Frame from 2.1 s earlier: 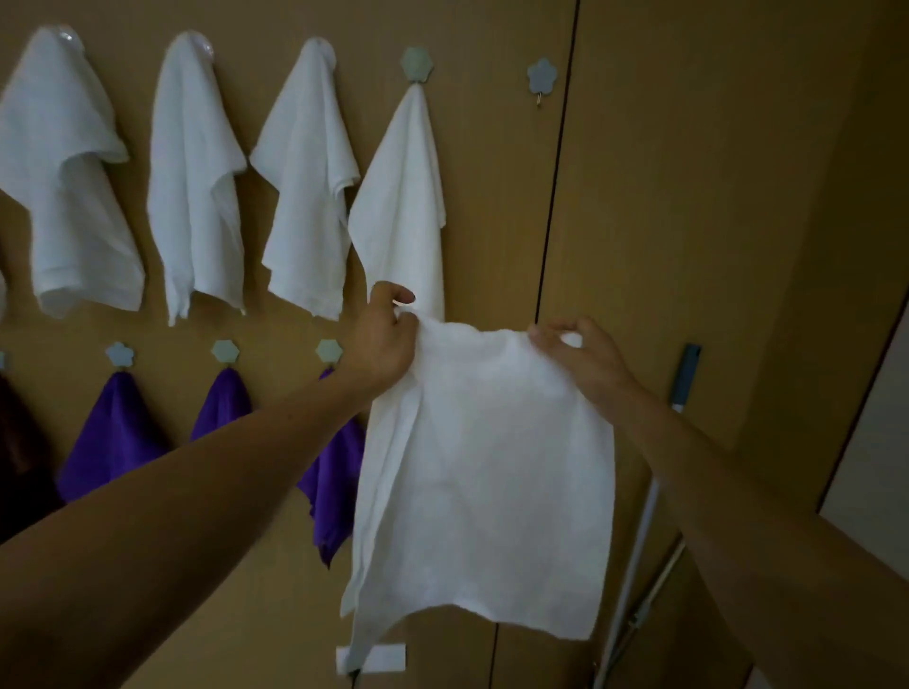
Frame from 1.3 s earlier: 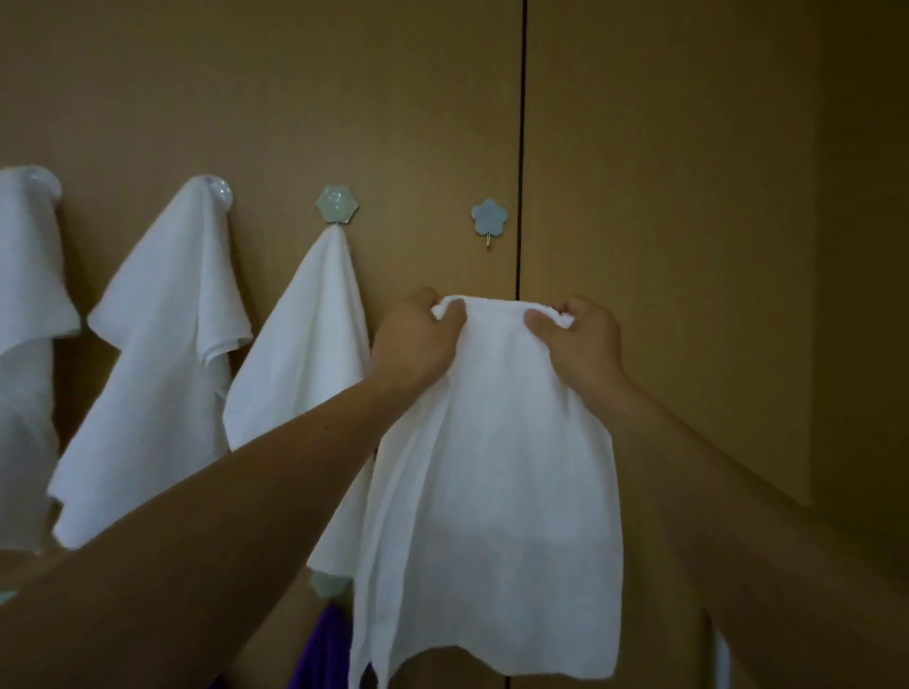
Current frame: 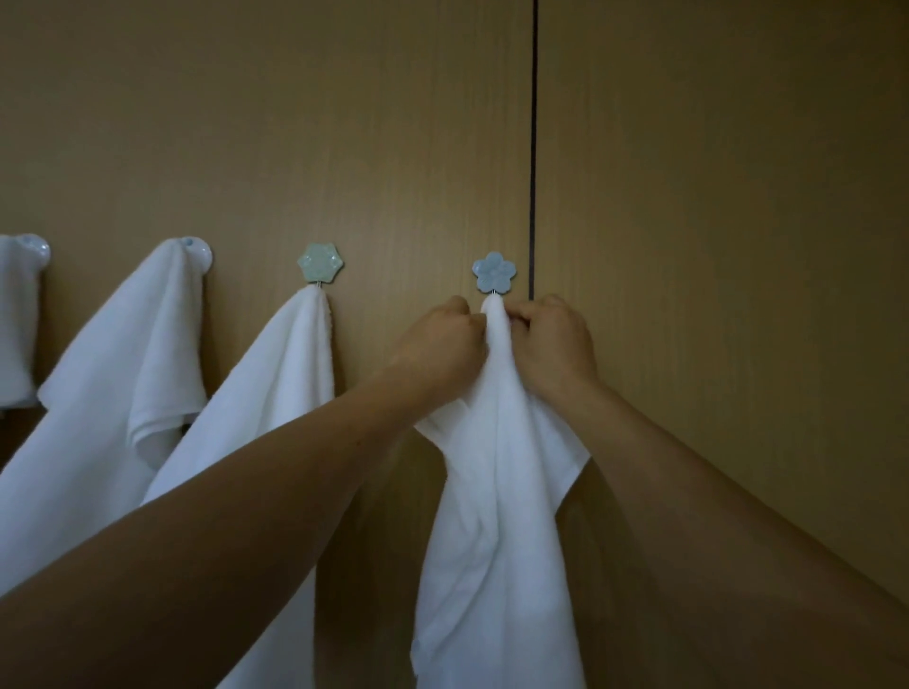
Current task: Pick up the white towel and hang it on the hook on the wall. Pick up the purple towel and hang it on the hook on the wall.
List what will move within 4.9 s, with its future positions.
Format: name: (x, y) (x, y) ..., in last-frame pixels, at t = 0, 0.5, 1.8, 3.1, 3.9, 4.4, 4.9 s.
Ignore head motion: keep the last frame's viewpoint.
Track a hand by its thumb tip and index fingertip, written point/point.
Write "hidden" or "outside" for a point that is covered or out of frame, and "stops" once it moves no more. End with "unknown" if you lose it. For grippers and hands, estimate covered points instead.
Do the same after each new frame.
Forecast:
white towel: (500, 504) (503, 529) outside stops
left hand: (480, 329)/(472, 344) (484, 381)/(477, 383) outside unknown
right hand: (517, 315)/(495, 301) (481, 370)/(492, 357) outside unknown

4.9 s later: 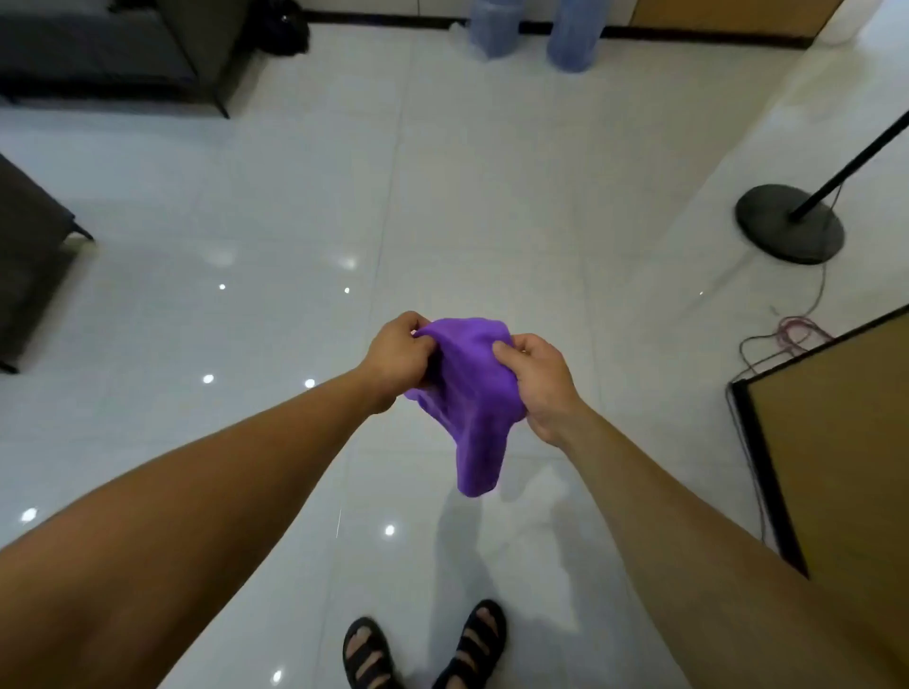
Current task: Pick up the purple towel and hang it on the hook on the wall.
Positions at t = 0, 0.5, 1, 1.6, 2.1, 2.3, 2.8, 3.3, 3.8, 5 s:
purple towel: (472, 391) (600, 338) (851, 465) outside hidden hidden hidden hidden hidden hidden
left hand: (424, 345)/(437, 343) (655, 163)/(749, 191) outside outside unknown
right hand: (494, 348)/(495, 351) (627, 324)/(639, 278) outside unknown

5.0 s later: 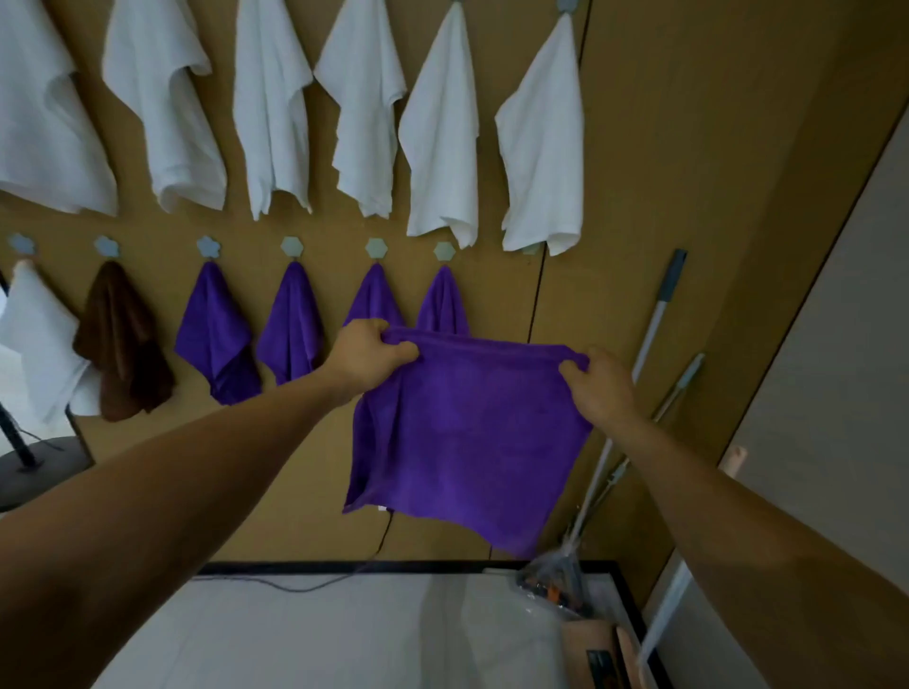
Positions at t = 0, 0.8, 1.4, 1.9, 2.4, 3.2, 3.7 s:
purple towel: (469, 433) (525, 375) (515, 324) (525, 309) (530, 323) (520, 335) (523, 323)
left hand: (414, 347)/(397, 357) (480, 286)/(478, 272) (510, 267)/(505, 273) (501, 258)/(492, 266) (515, 285)/(502, 277) (510, 306)/(519, 296) (515, 320)/(502, 304)
right hand: (565, 360)/(573, 377) (557, 309)/(563, 307) (552, 281)/(558, 284) (547, 260)/(549, 268) (539, 276)/(541, 273) (540, 319)/(533, 308) (531, 330)/(535, 310)

